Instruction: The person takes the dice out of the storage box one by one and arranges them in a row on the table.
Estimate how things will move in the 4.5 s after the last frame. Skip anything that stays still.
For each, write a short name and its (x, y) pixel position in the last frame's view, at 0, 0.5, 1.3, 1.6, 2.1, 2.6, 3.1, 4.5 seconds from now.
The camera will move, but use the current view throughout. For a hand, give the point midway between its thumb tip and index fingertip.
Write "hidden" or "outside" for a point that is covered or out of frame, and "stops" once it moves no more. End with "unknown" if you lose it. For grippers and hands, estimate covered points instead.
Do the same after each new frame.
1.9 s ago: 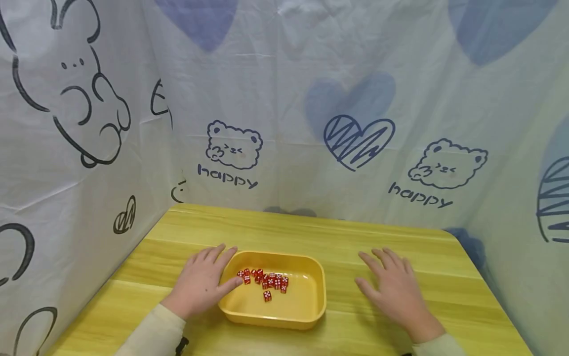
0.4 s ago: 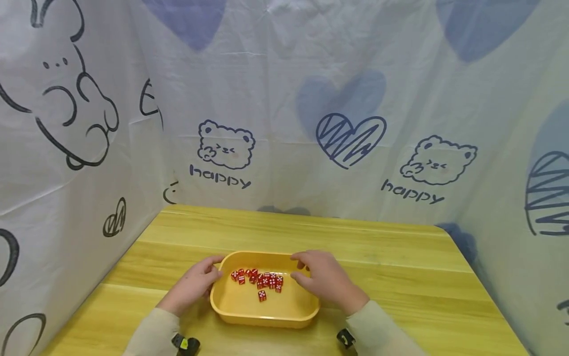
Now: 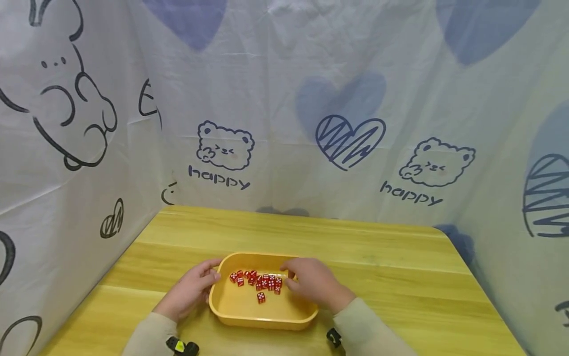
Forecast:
red die with white pips: (278, 283) (278, 283) (278, 285) (278, 281) (291, 272) (320, 266) (332, 273) (335, 281)
right hand: (281, 269) (278, 275) (275, 279) (273, 276) (289, 267) (316, 261) (327, 268) (327, 279)

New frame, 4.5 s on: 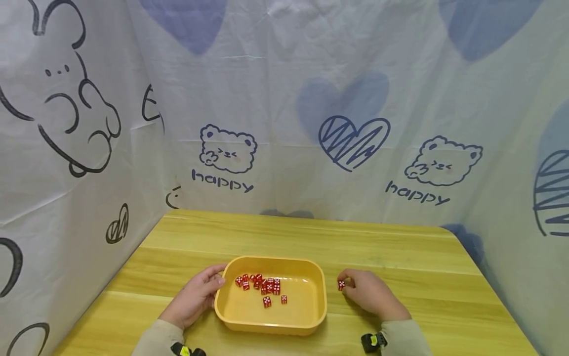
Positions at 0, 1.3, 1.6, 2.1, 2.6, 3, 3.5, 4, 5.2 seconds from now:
small red die with white pips: (284, 299) (284, 299) (284, 299) (284, 299) (284, 299) (284, 299) (284, 300) (285, 300) (290, 280)
right hand: (333, 281) (320, 269) (312, 268) (294, 272) (283, 280) (280, 287) (280, 296) (281, 296) (287, 276)

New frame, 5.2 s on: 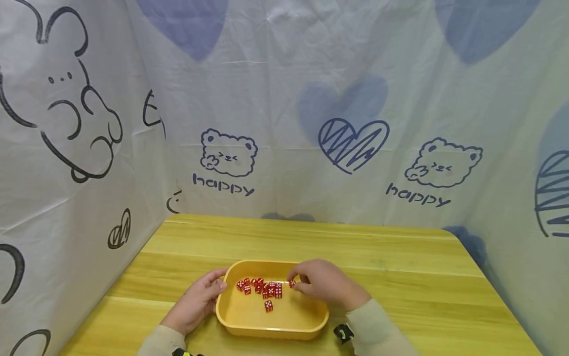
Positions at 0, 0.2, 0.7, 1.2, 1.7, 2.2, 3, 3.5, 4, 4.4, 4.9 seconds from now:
small red die with white pips: (292, 283) (296, 282) (309, 275) (331, 275) (350, 278) (353, 284) (349, 288) (348, 289) hidden hidden hidden
right hand: (288, 279) (292, 277) (305, 270) (324, 270) (342, 273) (345, 280) (341, 285) (341, 284) (336, 280) (333, 277) (326, 277)

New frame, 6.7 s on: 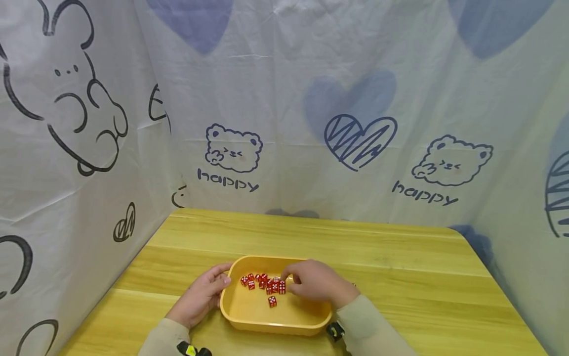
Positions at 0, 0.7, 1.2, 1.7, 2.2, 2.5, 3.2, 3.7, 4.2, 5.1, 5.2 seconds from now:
red die with white pips: (282, 289) (282, 289) (283, 293) (285, 297) (284, 286) (288, 281) (312, 270) (334, 269) (353, 275) (360, 285) (359, 285)
right hand: (283, 277) (282, 284) (283, 289) (283, 294) (281, 281) (285, 276) (308, 266) (328, 266) (345, 271) (354, 281) (353, 282)

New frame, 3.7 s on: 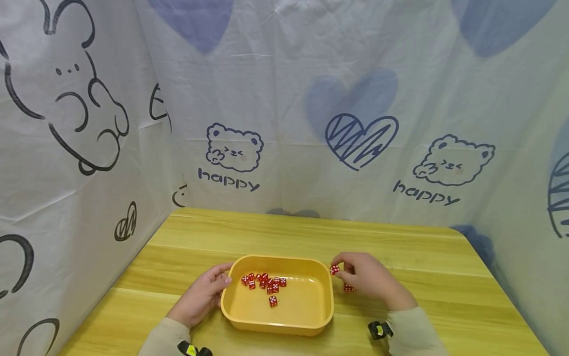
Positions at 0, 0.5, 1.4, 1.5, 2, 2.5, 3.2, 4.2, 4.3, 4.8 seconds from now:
red die with white pips: (334, 269) (354, 274) (361, 285) stops
right hand: (328, 265) (346, 271) (354, 281) (353, 282) (352, 282) (349, 278) (335, 271) (301, 276) (298, 276) (281, 283)

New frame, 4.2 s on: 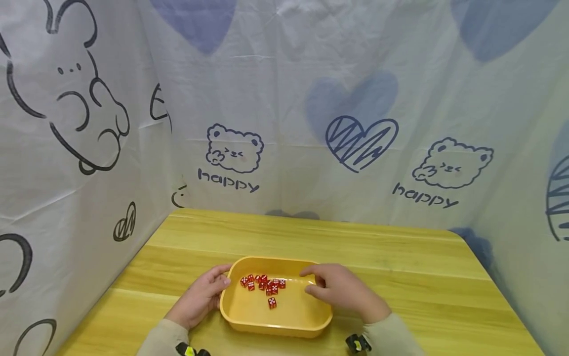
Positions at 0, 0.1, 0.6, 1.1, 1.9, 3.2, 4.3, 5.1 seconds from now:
red die with white pips: (272, 303) (272, 303) (272, 303) (272, 303) (274, 308) (304, 278) (356, 272) (369, 283)
right hand: (300, 277) (298, 277) (280, 284) (271, 291) (274, 304) (301, 274) (347, 268) (360, 279)

